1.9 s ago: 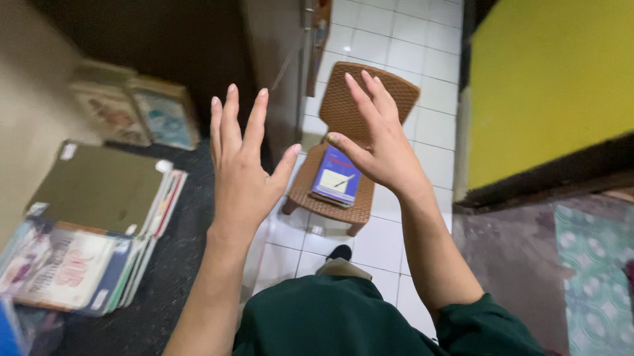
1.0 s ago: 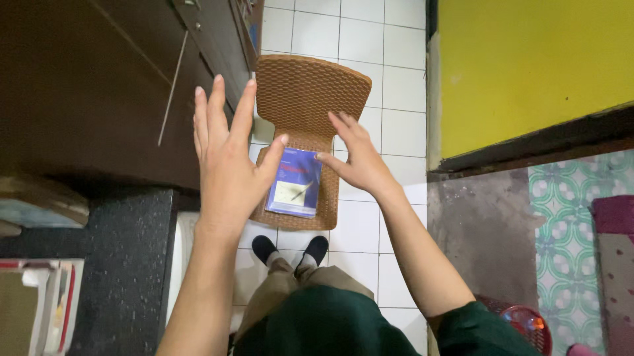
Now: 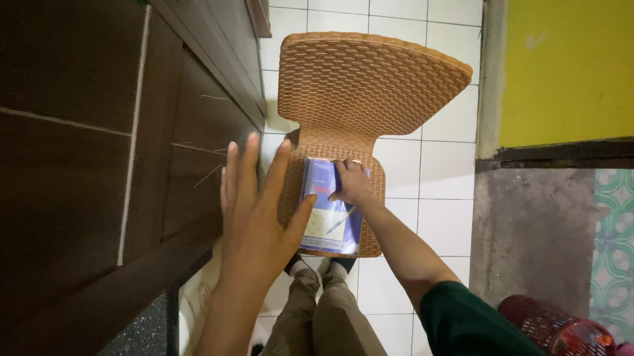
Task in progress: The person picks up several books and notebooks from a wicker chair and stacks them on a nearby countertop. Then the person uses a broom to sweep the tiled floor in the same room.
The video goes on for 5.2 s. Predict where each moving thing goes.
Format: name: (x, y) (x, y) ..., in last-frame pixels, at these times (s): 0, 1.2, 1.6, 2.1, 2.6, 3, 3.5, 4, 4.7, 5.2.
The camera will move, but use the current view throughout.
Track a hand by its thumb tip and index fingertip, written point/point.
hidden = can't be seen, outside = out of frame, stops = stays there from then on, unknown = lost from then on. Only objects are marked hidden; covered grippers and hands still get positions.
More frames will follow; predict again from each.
blue-purple textbook with pen picture: (332, 206) (327, 204) (323, 209) (325, 314) outside outside hidden outside outside outside
left hand: (313, 200)/(284, 144) (295, 211)/(262, 159) (291, 245)/(253, 195) outside unknown
right hand: (331, 202)/(336, 162) (338, 179)/(341, 165) (329, 188)/(333, 173) (329, 280)/(326, 247) outside unknown

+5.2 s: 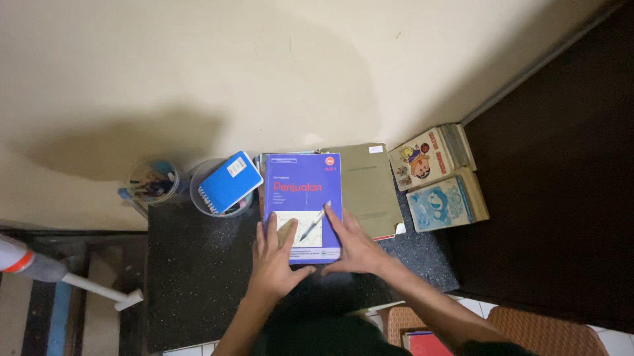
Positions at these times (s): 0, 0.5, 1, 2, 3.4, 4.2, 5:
blue-purple textbook with pen picture: (303, 208) (310, 207) (313, 215) (316, 239) stops
bunch of notebooks with red cover: (426, 344) (426, 344) (426, 344) (426, 344) (426, 344) (426, 344) outside
left hand: (311, 271)/(294, 218) (302, 264)/(307, 226) (312, 278)/(308, 234) outside/(612, 321) outside outside outside
right hand: (325, 271)/(330, 202) (335, 263)/(337, 205) (339, 278)/(340, 219) outside outside outside outside

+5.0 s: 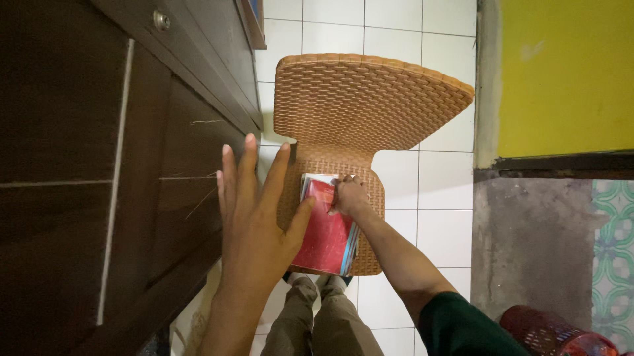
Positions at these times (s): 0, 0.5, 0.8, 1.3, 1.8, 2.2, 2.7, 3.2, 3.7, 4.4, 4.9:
bunch of notebooks with red cover: (324, 226) (317, 234) (309, 265) outside outside outside outside outside outside outside outside
left hand: (312, 203)/(285, 148) (296, 231)/(262, 177) (280, 341)/(227, 286) unknown
right hand: (330, 216)/(335, 180) (328, 214)/(333, 201) (317, 267)/(322, 249) outside outside outside outside outside outside outside outside

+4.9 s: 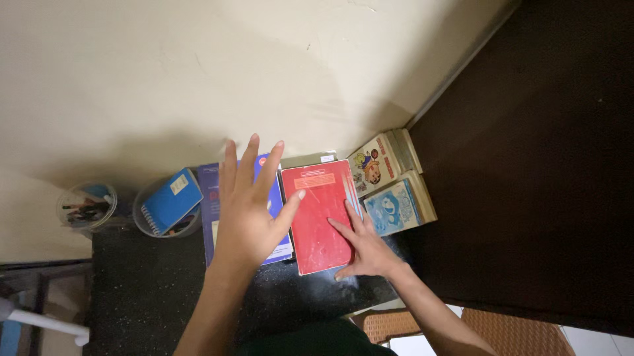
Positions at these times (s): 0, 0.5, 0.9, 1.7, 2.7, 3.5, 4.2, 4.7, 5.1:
bunch of notebooks with red cover: (322, 217) (312, 213) (305, 219) (359, 286) stops
left hand: (300, 195)/(280, 144) (288, 202)/(265, 151) (268, 226)/(239, 174) (281, 285)/(246, 227) outside outside outside/(632, 341) (567, 352)/(574, 324) (560, 352)/(564, 324)
right hand: (338, 276)/(330, 219) (334, 267)/(320, 218) (324, 275)/(311, 221) (382, 267)/(421, 218) outside outside outside/(511, 355) outside/(481, 349) outside/(490, 353)

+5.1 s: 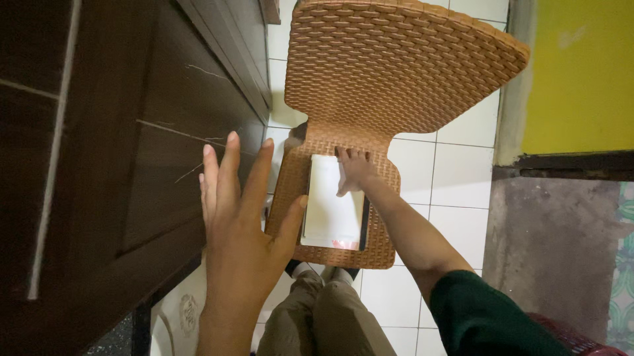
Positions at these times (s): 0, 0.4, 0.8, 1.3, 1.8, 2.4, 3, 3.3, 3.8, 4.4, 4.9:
white notebook: (334, 200) (335, 203) (333, 203) (331, 201) (321, 204) (327, 228) outside hidden hidden hidden outside
left hand: (301, 200)/(267, 146) (300, 205)/(266, 153) (302, 209)/(266, 155) (310, 202)/(286, 154) (323, 235)/(299, 204) (313, 242)/(283, 209) outside unknown
right hand: (339, 198)/(341, 146) (343, 198)/(344, 159) (344, 196)/(344, 161) (340, 200)/(344, 159) (333, 202)/(347, 165) (353, 225)/(354, 211) outside unknown

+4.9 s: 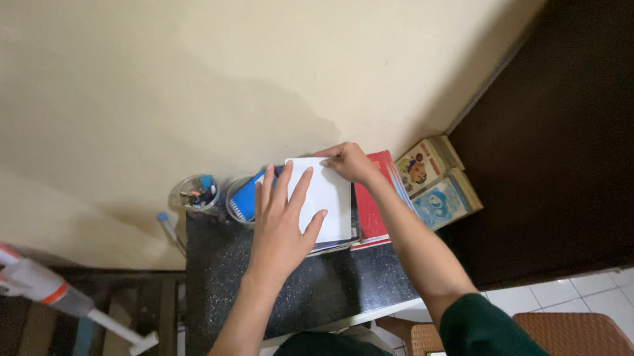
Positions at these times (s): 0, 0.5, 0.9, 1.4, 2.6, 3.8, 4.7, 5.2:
white notebook: (320, 199) (303, 185) (293, 188) (291, 191) (342, 178) (342, 178) hidden hidden
left hand: (323, 212)/(309, 170) (308, 228)/(295, 192) (303, 236)/(289, 205) (299, 235)/(288, 209) (360, 197)/(352, 159) outside outside (632, 339)/outside
right hand: (325, 163)/(316, 155) (310, 171)/(309, 146) (313, 235)/(302, 189) (315, 233)/(300, 196) (389, 185)/(409, 148) outside outside outside

